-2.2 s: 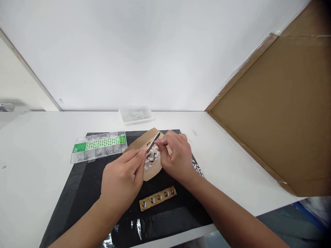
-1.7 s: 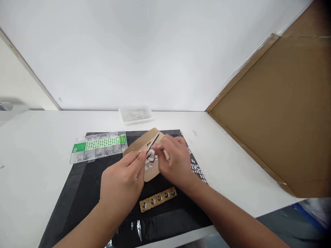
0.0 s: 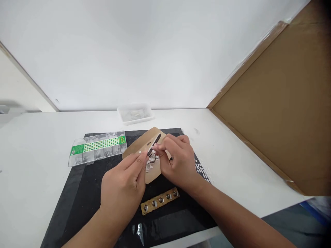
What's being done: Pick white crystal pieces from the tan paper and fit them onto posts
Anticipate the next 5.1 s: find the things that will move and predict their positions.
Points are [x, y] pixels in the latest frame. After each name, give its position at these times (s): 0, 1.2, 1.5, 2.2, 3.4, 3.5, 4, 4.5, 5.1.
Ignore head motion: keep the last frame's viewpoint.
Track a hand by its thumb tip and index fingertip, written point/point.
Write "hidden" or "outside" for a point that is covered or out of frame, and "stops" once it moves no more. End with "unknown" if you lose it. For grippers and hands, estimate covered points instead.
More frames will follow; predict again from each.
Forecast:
black nail file: [153, 146] [135, 141] [143, 149] [150, 155] [146, 157] [147, 158] [147, 158] [142, 162] [142, 162]
clear artificial nail tip: [153, 147] [161, 160] [157, 161] [156, 163] [152, 171] [152, 171] [153, 174] [146, 203] [147, 205]
left hand: [144, 161]/[150, 155] [133, 149]/[135, 137] [139, 155]/[144, 145] [150, 165]/[157, 159] [151, 174]/[146, 173] [151, 174]/[146, 173] [148, 172]/[148, 173] [128, 149]/[126, 125] [137, 159]/[125, 126]
right hand: [157, 148]/[160, 158] [162, 157]/[173, 163] [160, 159]/[172, 165] [160, 158]/[166, 167] [148, 187]/[155, 171] [147, 187]/[154, 171] [149, 194]/[153, 174] [143, 227]/[152, 202] [143, 231]/[153, 206]

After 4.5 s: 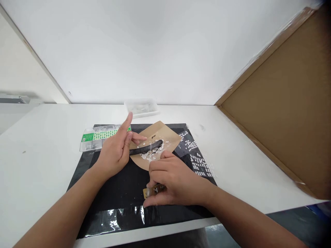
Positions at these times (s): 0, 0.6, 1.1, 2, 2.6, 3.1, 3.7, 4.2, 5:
clear artificial nail tip: [149, 187] [149, 189] [156, 191] stops
left hand: [134, 136]/[133, 114] [142, 146]/[132, 115] [142, 148]/[137, 119] [142, 149]/[141, 122] [142, 149]/[146, 127] [145, 148]/[157, 141] [157, 203]/[166, 194] [156, 195]/[166, 195] [156, 194]/[165, 193]
right hand: [145, 205]/[154, 186] [144, 209]/[154, 189] [156, 207]/[164, 189] [155, 204]/[163, 188] [157, 208]/[162, 187] [175, 143]/[161, 140] [176, 146]/[170, 134] [175, 148]/[169, 140] [181, 138]/[167, 130]

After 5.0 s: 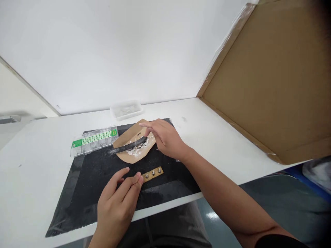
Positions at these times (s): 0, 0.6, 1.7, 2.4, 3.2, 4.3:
left hand: [138, 181]/[145, 179] [139, 183]/[144, 173] [114, 132]/[120, 126] [103, 137]/[105, 128] [107, 146]/[102, 129] [106, 147]/[100, 131]
right hand: [152, 130]/[139, 125] [150, 135]/[150, 143] [165, 150]/[161, 151] [148, 113]/[140, 111] [172, 124]/[169, 116] [171, 122]/[170, 117]

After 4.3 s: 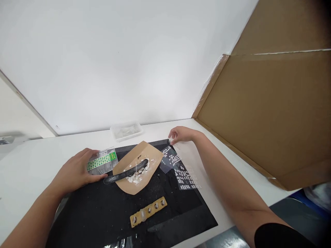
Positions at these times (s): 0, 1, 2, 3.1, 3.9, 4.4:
black nail file: [127, 174] [127, 174] [138, 164] [135, 160] stops
left hand: [104, 172]/[99, 154] [116, 164]/[118, 155] [130, 172]/[128, 172] [133, 169]/[136, 165] [133, 169]/[137, 170] [133, 168]/[136, 171]
right hand: [171, 144]/[170, 139] [161, 144]/[158, 140] [148, 161]/[149, 162] [143, 157]/[144, 158] [142, 156]/[146, 162] [142, 157]/[145, 164]

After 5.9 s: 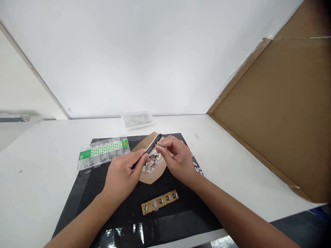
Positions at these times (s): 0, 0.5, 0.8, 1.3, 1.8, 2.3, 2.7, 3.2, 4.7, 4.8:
clear artificial nail tip: [156, 145] [153, 151] [153, 150] [156, 147] [156, 147] [156, 146] [155, 152] [155, 148] [157, 144] [155, 150]
left hand: [146, 156]/[150, 157] [146, 156]/[149, 150] [146, 157]/[148, 143] [146, 157]/[153, 151] [148, 158]/[154, 151] [148, 160]/[153, 151] [149, 160]/[155, 153] [149, 158]/[155, 151] stops
right hand: [159, 147]/[159, 147] [155, 153]/[157, 152] [156, 152]/[156, 151] [160, 146]/[159, 147] [158, 149]/[159, 153] [159, 147]/[160, 152] [159, 148]/[161, 153] [157, 149]/[159, 154] [159, 146]/[160, 153] [159, 146]/[160, 153]

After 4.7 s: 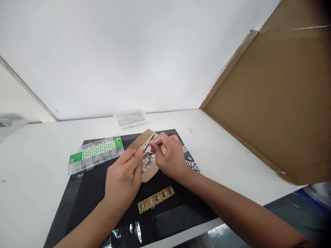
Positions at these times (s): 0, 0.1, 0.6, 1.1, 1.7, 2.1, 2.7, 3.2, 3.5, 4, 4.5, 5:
black nail file: [146, 146] [147, 148] [146, 146] [146, 147] [147, 146] [146, 146] [146, 146] [146, 144] [146, 146] [137, 143] [144, 153] [143, 156]
clear artificial nail tip: [150, 143] [148, 149] [149, 147] [147, 150] [145, 151] [150, 142] [151, 143] [150, 141] [149, 144] [148, 148] [148, 156] [153, 163]
left hand: [142, 159]/[149, 149] [141, 160]/[149, 148] [142, 159]/[148, 148] [141, 160]/[148, 149] [140, 160]/[148, 148] [141, 160]/[148, 149] [140, 160]/[148, 149] [141, 160]/[149, 148] [141, 159]/[146, 147] [134, 153]/[139, 141] [144, 159]/[150, 154] [148, 164]/[153, 159]
right hand: [152, 144]/[154, 151] [152, 144]/[154, 151] [152, 144]/[154, 151] [151, 145]/[153, 153] [151, 148]/[151, 154] [152, 145]/[153, 152] [153, 143]/[154, 150] [151, 145]/[153, 151] [151, 144]/[152, 149] [150, 148]/[152, 149] [153, 154]/[152, 159] [159, 161]/[159, 169]

